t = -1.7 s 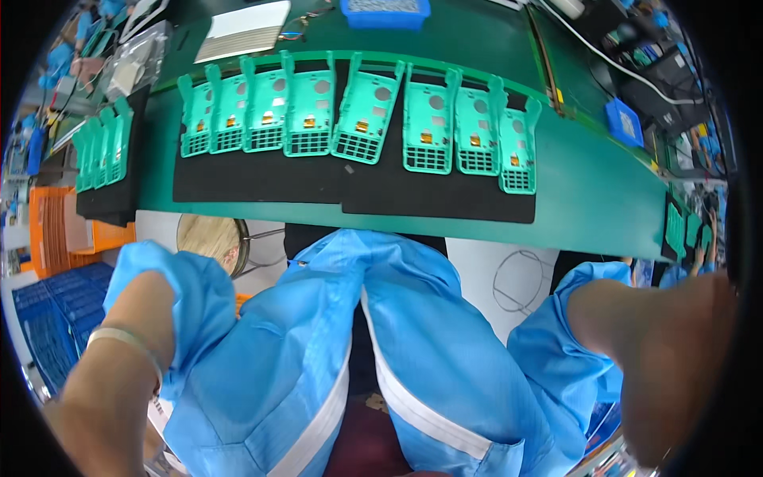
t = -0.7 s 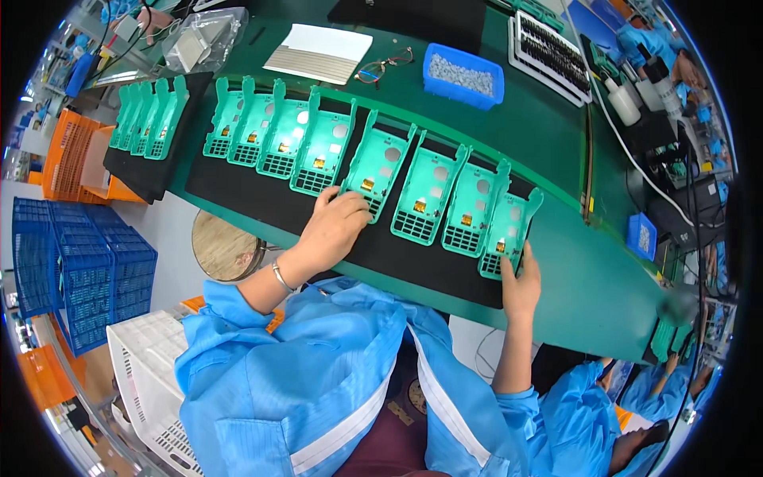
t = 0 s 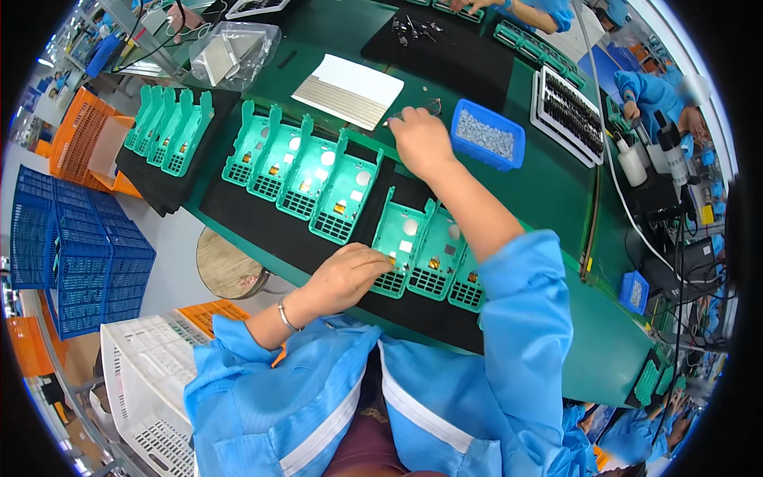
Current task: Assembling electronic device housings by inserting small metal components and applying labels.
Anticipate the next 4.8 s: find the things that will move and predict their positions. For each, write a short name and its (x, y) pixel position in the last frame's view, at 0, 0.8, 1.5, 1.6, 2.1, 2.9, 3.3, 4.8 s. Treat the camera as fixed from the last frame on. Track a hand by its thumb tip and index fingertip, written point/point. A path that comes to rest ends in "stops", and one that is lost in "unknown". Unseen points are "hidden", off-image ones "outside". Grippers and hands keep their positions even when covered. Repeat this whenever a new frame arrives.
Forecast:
wire-framed eyeglasses: (417, 111) (436, 248) (477, 271) (492, 290) (506, 468) hidden hidden hidden
left hand: (377, 274)/(390, 266) (377, 224)/(389, 203) (420, 252)/(426, 243) (423, 269)/(433, 259) outside (388, 292)/(403, 269) (401, 257)/(415, 231) (447, 136)/(472, 139)
right hand: (405, 137)/(402, 131) (482, 272)/(486, 267) (516, 277)/(520, 274) (527, 292)/(532, 287) (567, 469)/(578, 460) (525, 171)/(525, 159) (467, 134)/(472, 120) (487, 175)/(485, 167)

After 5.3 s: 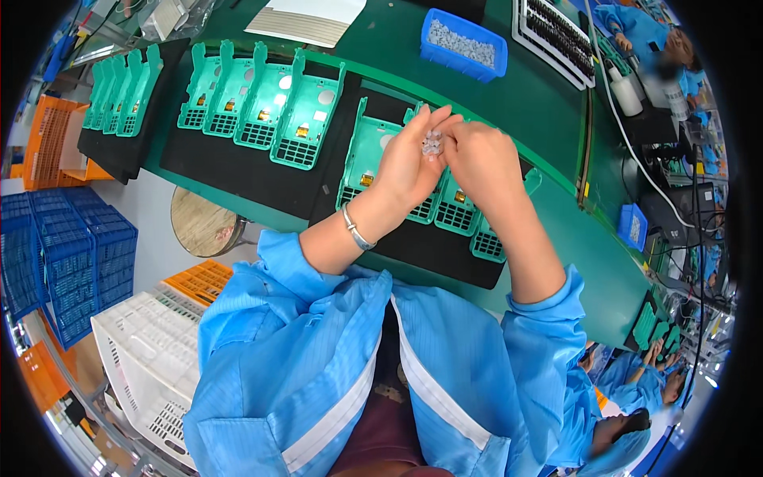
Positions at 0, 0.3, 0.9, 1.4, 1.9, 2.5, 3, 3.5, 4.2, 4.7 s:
handful of small gray parts: (432, 143) (440, 167) (418, 196) (417, 200) (404, 202) (403, 205) (398, 203) (398, 205) (385, 189) (402, 204)
left hand: (422, 108)/(450, 111) (445, 139)/(463, 138) (431, 174)/(446, 173) (427, 179)/(442, 186) (423, 178)/(430, 179) (420, 181)/(429, 179) (414, 181)/(425, 180) (412, 181)/(419, 181) (399, 162)/(406, 162) (412, 178)/(424, 178)
right hand: (450, 141)/(456, 143) (474, 169)/(473, 171) (490, 202)/(489, 207) (490, 201)/(492, 207) (492, 220)/(488, 203) (449, 202)/(446, 193) (463, 202)/(463, 197) (439, 200)/(439, 192) (443, 192)/(443, 186) (444, 183)/(443, 182)

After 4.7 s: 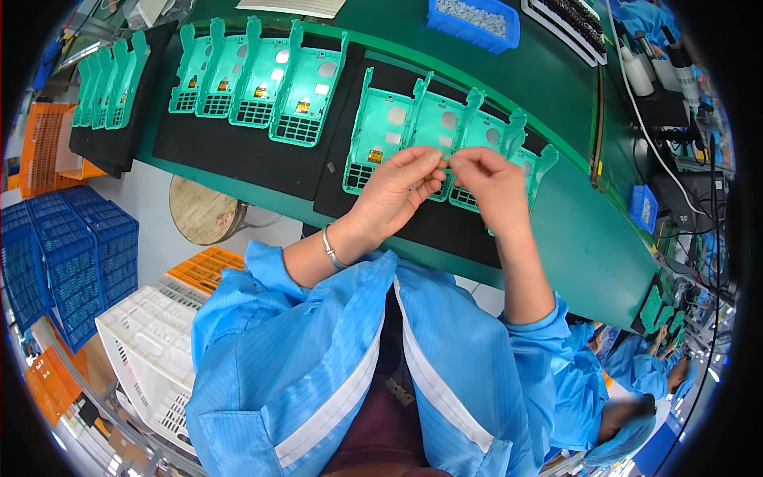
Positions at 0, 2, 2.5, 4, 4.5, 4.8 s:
handful of small gray parts: (414, 181) (374, 173) (373, 173) (339, 166) (335, 168) (334, 171)
left hand: (425, 153)/(436, 153) (384, 142)/(397, 139) (387, 142)/(399, 140) (344, 132)/(356, 128) (342, 137)/(352, 131) (339, 138)/(351, 135)
right hand: (459, 158)/(457, 157) (447, 162)/(443, 147) (417, 159)/(415, 151) (436, 152)/(425, 131) (391, 152)/(383, 137) (363, 147)/(363, 138)

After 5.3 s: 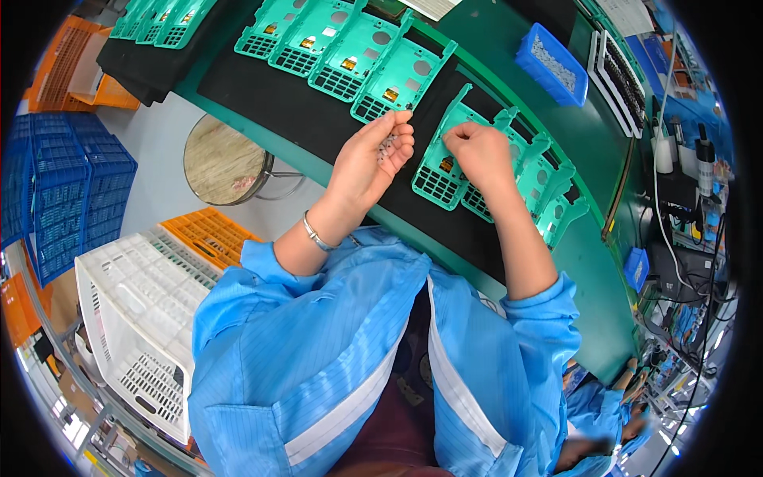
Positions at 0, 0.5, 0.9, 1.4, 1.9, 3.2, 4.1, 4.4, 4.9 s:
white sheet of gray adhesive labels: (432, 8) (432, 8) (432, 8) (432, 8) outside outside (524, 252) (521, 250) (507, 264)
handful of small gray parts: (386, 147) (388, 121) (490, 54) hidden hidden hidden hidden hidden hidden
left hand: (387, 115)/(408, 116) (388, 90)/(408, 91) (509, 27)/(516, 32) (575, 42)/(574, 32) outside outside (516, 218)/(518, 222) (513, 219)/(514, 216) (508, 227)/(500, 229)
right hand: (451, 138)/(450, 139) (449, 137)/(447, 137) (448, 168)/(443, 141) (442, 171)/(439, 144) (440, 176)/(437, 145) (557, 249)/(556, 244) (511, 247)/(514, 243) (510, 247)/(514, 245) (533, 245)/(533, 243)

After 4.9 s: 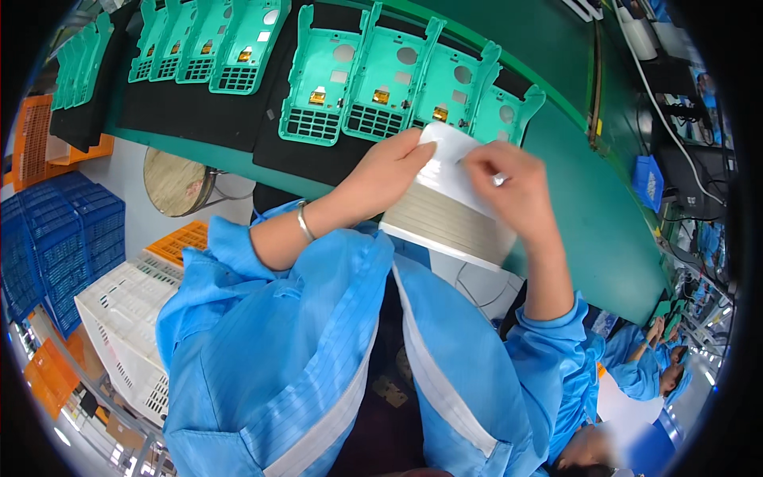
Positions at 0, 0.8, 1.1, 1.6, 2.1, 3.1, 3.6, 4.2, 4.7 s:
white sheet of gray adhesive labels: (453, 198) (448, 202) (447, 202) (446, 191) (441, 184) (433, 184) (426, 180) (393, 159) (385, 158)
left hand: (433, 148)/(432, 156) (418, 159)/(419, 167) (419, 159)/(421, 165) (414, 147)/(428, 155) (402, 145)/(418, 142) (395, 142)/(401, 152) (388, 136)/(406, 140) (343, 124)/(363, 125) (328, 126)/(345, 120)
right hand: (476, 164)/(475, 161) (516, 136)/(517, 136) (514, 137)/(518, 137) (435, 186)/(436, 177) (422, 176)/(423, 170) (471, 99)/(475, 100) (400, 171)/(400, 160) (410, 117)/(412, 114) (425, 79)/(426, 75)

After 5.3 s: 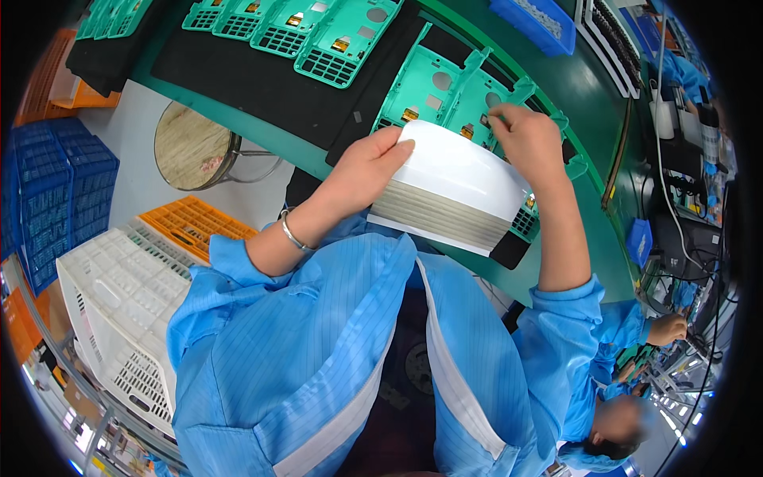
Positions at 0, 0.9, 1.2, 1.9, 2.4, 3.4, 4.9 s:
white sheet of gray adhesive labels: (449, 188) (369, 142) (372, 141) (361, 172) (360, 171) (361, 191) (402, 176)
green plastic housing: (421, 94) (421, 94) (421, 94) (421, 94) (421, 94) (431, 109) (580, 230)
black mat with four green housings: (467, 136) (467, 136) (467, 136) (467, 136) (467, 136) (483, 156) (583, 257)
black mat with four green housings: (277, 44) (277, 44) (277, 44) (277, 44) (277, 44) (277, 44) (430, 118)
left hand: (406, 145)/(414, 144) (408, 182)/(427, 150) (412, 182)/(430, 150) (391, 217)/(410, 198) (391, 224)/(409, 199) (299, 153)/(301, 145) (356, 104)/(360, 103)
right hand: (498, 121)/(499, 116) (459, 165)/(459, 158) (456, 158)/(461, 159) (445, 106)/(450, 101) (445, 101)/(449, 101) (568, 202)/(566, 194) (540, 152)/(540, 139)

